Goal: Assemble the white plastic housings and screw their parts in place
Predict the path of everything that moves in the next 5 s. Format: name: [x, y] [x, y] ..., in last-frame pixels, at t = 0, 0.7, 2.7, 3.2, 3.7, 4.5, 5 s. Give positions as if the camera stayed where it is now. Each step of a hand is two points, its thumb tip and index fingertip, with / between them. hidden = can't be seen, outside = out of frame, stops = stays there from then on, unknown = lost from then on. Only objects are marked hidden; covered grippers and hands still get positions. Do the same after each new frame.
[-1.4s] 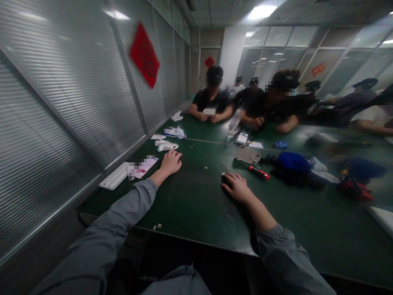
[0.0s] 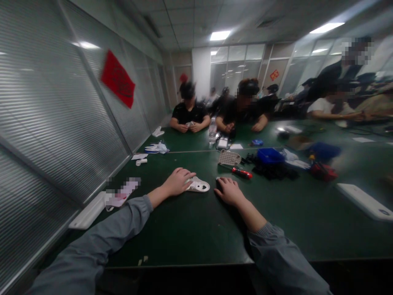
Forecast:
white plastic housing: [197, 185] [193, 183] [193, 183] [193, 183] [193, 183] [193, 183] [195, 194]
white cylindrical hinge post: [141, 161] [145, 161] [180, 197] [181, 197] [180, 196] [197, 188] [208, 181]
left hand: [192, 182]/[197, 174] [145, 164]/[144, 160] [178, 194]/[181, 195] [178, 194]/[181, 195] [177, 193]/[181, 195] [194, 194]/[196, 182] [191, 200]/[192, 197]

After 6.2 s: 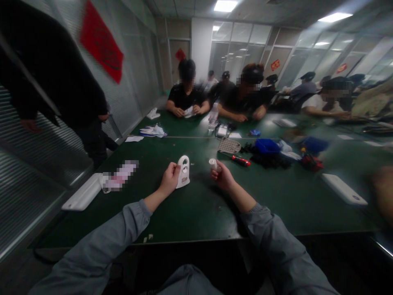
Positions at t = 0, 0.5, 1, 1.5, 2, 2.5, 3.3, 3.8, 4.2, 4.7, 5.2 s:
white plastic housing: [183, 172] [185, 171] [190, 172] [191, 172] [194, 173] [190, 176] [203, 171] [204, 172] [199, 174] [196, 173] [189, 171]
white cylindrical hinge post: [214, 165] [202, 172] [200, 176] [202, 176] [202, 178] [199, 184] [197, 165] [196, 165] [191, 166] [187, 162] [189, 163]
left hand: [180, 166]/[179, 170] [187, 173]/[183, 171] [191, 180]/[190, 176] [192, 182]/[188, 181] [193, 185]/[190, 183] [188, 180]/[188, 177] [185, 174]/[186, 167] [180, 168]/[190, 162] [188, 179]/[193, 165] [195, 187]/[193, 164] [191, 178]/[187, 163]
right hand: [216, 161]/[214, 167] [202, 175]/[203, 175] [200, 180]/[203, 178] [201, 182]/[203, 177] [200, 184]/[202, 178] [205, 177]/[200, 170] [207, 168]/[208, 169] [205, 170]/[206, 169] [201, 177]/[200, 172] [199, 188]/[191, 174] [227, 157]/[212, 159]

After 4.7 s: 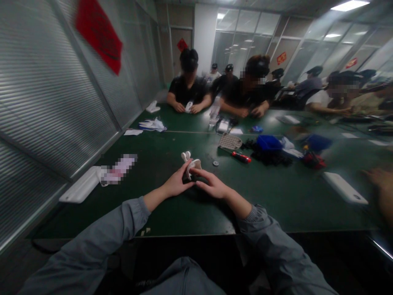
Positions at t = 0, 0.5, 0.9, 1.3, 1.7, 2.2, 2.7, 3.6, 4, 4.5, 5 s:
white plastic housing: [194, 168] [187, 165] [182, 166] [183, 168] [183, 169] [184, 169] [183, 167] [186, 170] stops
small round metal washer: [216, 163] hidden hidden hidden hidden hidden [208, 169] [205, 167] [205, 170] stops
left hand: [193, 182]/[192, 159] [189, 173]/[186, 158] [180, 163]/[182, 154] [183, 165]/[184, 159] [185, 165]/[187, 159] [185, 166]/[186, 159] [186, 169]/[183, 159] [187, 171]/[187, 163] stops
right hand: [197, 183]/[190, 169] [228, 153]/[212, 154] [229, 153]/[212, 152] [226, 152]/[210, 156] [215, 166]/[215, 159] [212, 167]/[212, 166] [208, 168]/[208, 167] [206, 170]/[205, 166] [206, 174]/[204, 169] stops

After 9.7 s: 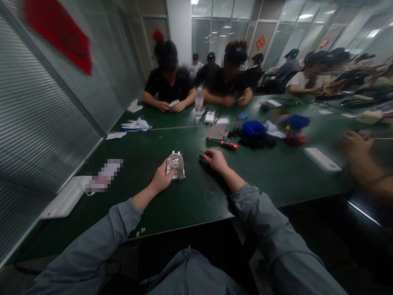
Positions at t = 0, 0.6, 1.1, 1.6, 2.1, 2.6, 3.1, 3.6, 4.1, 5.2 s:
small round metal washer: [201, 157] [196, 161] [195, 164] [196, 165] [196, 164] hidden hidden hidden [195, 165] [192, 167]
right hand: [203, 155]/[204, 156] [199, 160]/[197, 160] [199, 164]/[197, 163] [198, 166]/[197, 165] [197, 163]/[201, 164] [197, 163]/[197, 163] [197, 167]/[197, 165] [199, 167]/[198, 165] [196, 167]/[197, 164] [194, 169]/[195, 167]

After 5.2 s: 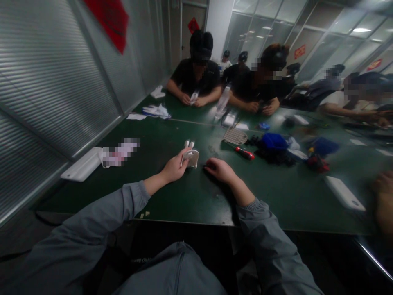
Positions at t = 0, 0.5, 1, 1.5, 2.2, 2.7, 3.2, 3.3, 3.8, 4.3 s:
white plastic housing: [190, 159] [193, 162] [191, 159] [191, 158] [195, 163] [194, 162] [193, 162] [194, 162] [193, 161] [182, 152]
white cylindrical hinge post: [189, 145] [192, 147] [190, 146] [187, 145] [193, 150] [192, 150] [193, 149] [193, 149] [193, 149] [180, 140]
small round metal washer: [204, 166] [204, 167] [205, 166] [200, 163] [196, 166] [195, 166] [195, 163] [196, 163] [194, 162] [182, 151]
left hand: [189, 161]/[190, 148] [188, 163]/[194, 153] [188, 161]/[191, 151] [188, 160]/[189, 150] [192, 169]/[197, 156] [190, 167]/[196, 155] [192, 166]/[197, 154] [192, 166]/[197, 154] [192, 166]/[196, 154] [184, 154]/[183, 145]
right hand: [206, 169]/[207, 167] [206, 169]/[206, 167] [206, 169]/[206, 167] [204, 167]/[202, 164] [198, 169]/[195, 166] [198, 167]/[198, 166] [197, 166]/[199, 166] [197, 166]/[199, 166] [198, 168]/[199, 166] [238, 154]/[243, 146]

